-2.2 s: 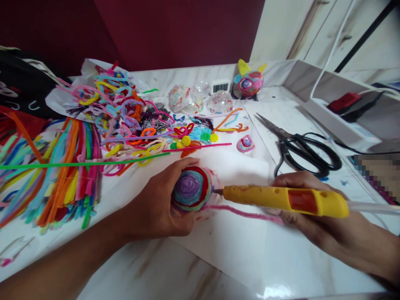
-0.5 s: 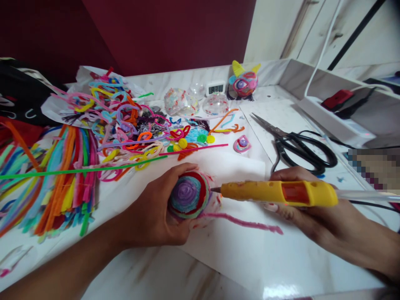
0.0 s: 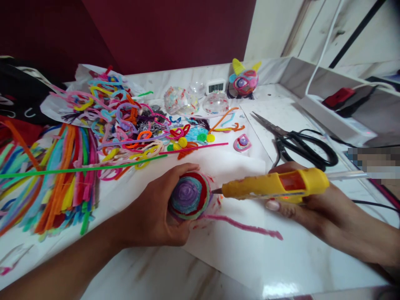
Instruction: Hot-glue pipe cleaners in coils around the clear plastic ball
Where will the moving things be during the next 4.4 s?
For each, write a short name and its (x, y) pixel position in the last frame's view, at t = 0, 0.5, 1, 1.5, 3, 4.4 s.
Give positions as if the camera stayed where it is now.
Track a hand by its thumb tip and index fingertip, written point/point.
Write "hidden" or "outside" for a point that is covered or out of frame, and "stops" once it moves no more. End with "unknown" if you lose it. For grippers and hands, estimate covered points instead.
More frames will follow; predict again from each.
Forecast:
yellow hot glue gun: (280, 185) (277, 176) (292, 160) (293, 185) (284, 201) (287, 168)
pink pipe cleaner: (242, 226) (240, 220) (240, 199) (240, 201) (243, 217) (243, 231)
left hand: (188, 218)/(198, 169) (188, 215)/(198, 169) (193, 209)/(194, 167) (191, 209)/(193, 167) (200, 221)/(194, 168) (192, 228)/(198, 176)
right hand: (268, 205)/(264, 197) (265, 200)/(262, 193) (279, 192)/(286, 199) (280, 218)/(271, 203) (282, 226)/(272, 217) (281, 197)/(289, 187)

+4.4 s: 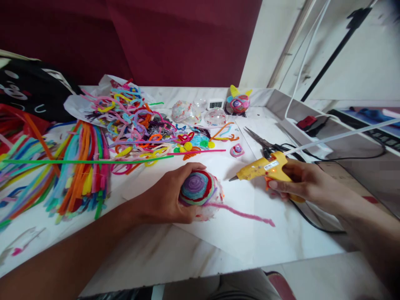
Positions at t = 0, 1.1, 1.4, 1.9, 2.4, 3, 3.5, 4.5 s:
pink pipe cleaner: (239, 212) (223, 198) (222, 194) (219, 191) (214, 187) stops
left hand: (198, 213)/(204, 171) (199, 213)/(207, 175) (199, 212)/(209, 176) (197, 214)/(209, 176) (198, 213)/(207, 184) (216, 210)/(211, 178) (203, 206)/(211, 178) (209, 201)/(206, 179)
right hand: (266, 186)/(272, 182) (232, 196)/(232, 203) (230, 191)/(226, 196) (224, 188)/(222, 193) (217, 187)/(218, 186) (218, 191)/(219, 193) (218, 187)/(216, 192) (218, 187)/(213, 189)

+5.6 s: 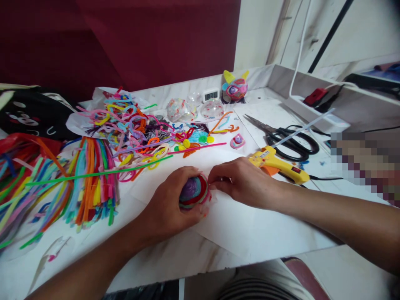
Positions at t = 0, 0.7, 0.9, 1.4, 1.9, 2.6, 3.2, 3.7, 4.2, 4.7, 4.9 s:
yellow hot glue gun: (271, 159) (271, 159) (271, 159) (271, 159) (271, 159) (266, 158) (276, 144) (290, 164) (277, 185) (281, 191) (282, 192)
clear plastic ball with pipe cleaner coils: (194, 192) (195, 191) (196, 191) (195, 193) (192, 194) (194, 192) (189, 186) (186, 186) stops
pink pipe cleaner: (208, 187) (212, 186) (212, 186) (210, 188) (207, 193) (208, 196) (202, 191) (200, 191) (198, 195) (197, 198) (198, 198)
left hand: (204, 204)/(201, 174) (204, 205)/(200, 173) (203, 204)/(201, 173) (200, 203)/(202, 177) (196, 202)/(201, 176) (194, 201)/(201, 177) (189, 196)/(194, 171) (186, 198)/(190, 169) stops
right hand: (214, 184)/(210, 187) (216, 184)/(211, 182) (217, 184)/(213, 182) (215, 186)/(214, 188) (212, 190)/(210, 195) (279, 172)/(277, 166) (288, 169)/(281, 154) (270, 186)/(277, 183) (262, 200)/(264, 194) (268, 202)/(263, 188) (272, 202)/(264, 188)

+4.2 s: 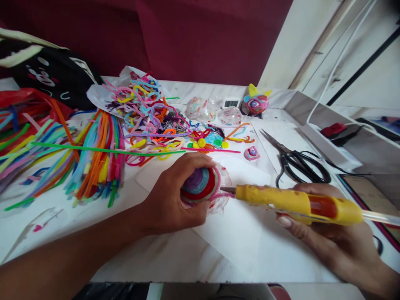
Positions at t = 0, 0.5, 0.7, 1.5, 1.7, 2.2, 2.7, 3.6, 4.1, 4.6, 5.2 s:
yellow hot glue gun: (303, 204) (306, 211) (306, 212) (301, 206) (303, 206) (301, 208) (297, 210) (297, 215) (303, 209) (290, 196) (280, 186)
pink pipe cleaner: (217, 196) (216, 199) (216, 199) (217, 198) (217, 199) (216, 199) (217, 202) (217, 203) stops
left hand: (202, 199)/(216, 169) (202, 199)/(217, 170) (203, 198)/(217, 169) (203, 199)/(219, 170) (203, 200)/(220, 172) (203, 200)/(220, 171) (202, 200)/(220, 171) (203, 203)/(221, 174) (205, 203)/(222, 174) (202, 207)/(222, 176) (198, 206)/(218, 175)
right hand: (282, 216)/(285, 210) (285, 220)/(285, 204) (289, 221)/(286, 204) (287, 218)/(285, 207) (287, 218)/(284, 210) (290, 222)/(287, 210) (290, 223)/(282, 211) (290, 225)/(282, 214) (293, 221)/(289, 209) unknown

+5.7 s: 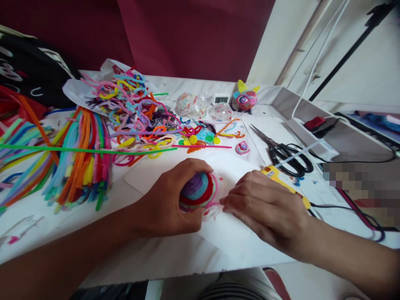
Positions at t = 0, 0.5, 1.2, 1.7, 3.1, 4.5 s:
clear plastic ball with pipe cleaner coils: (200, 192) (201, 193) (201, 194) (204, 197) (206, 200) (196, 193)
pink pipe cleaner: (214, 204) (217, 200) (217, 198) (219, 196) (218, 199) (207, 194)
left hand: (196, 206)/(214, 173) (196, 208)/(215, 175) (196, 210)/(217, 177) (195, 215)/(218, 179) (211, 208)/(218, 184) (191, 204)/(206, 178)
right hand: (231, 213)/(222, 211) (227, 196)/(227, 202) (222, 196)/(226, 199) (222, 195)/(224, 188) (221, 197)/(216, 192) (210, 204)/(208, 192)

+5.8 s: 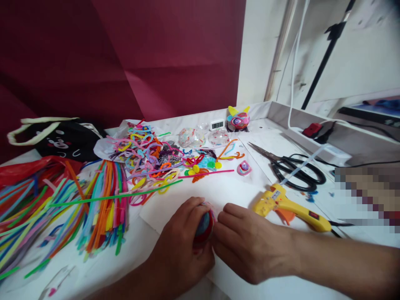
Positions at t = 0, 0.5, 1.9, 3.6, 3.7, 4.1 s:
yellow hot glue gun: (281, 200) (281, 200) (281, 200) hidden (303, 188) (285, 216)
clear plastic ball with pipe cleaner coils: (203, 225) (205, 224) (207, 225) (195, 209) stops
pink pipe cleaner: (212, 217) (214, 216) (217, 226) (201, 205) stops
left hand: (202, 241)/(211, 211) (205, 241)/(213, 211) (205, 240)/(213, 210) (193, 217)/(195, 189) stops
right hand: (214, 249)/(222, 251) (213, 248)/(222, 250) (243, 215)/(243, 210) unknown

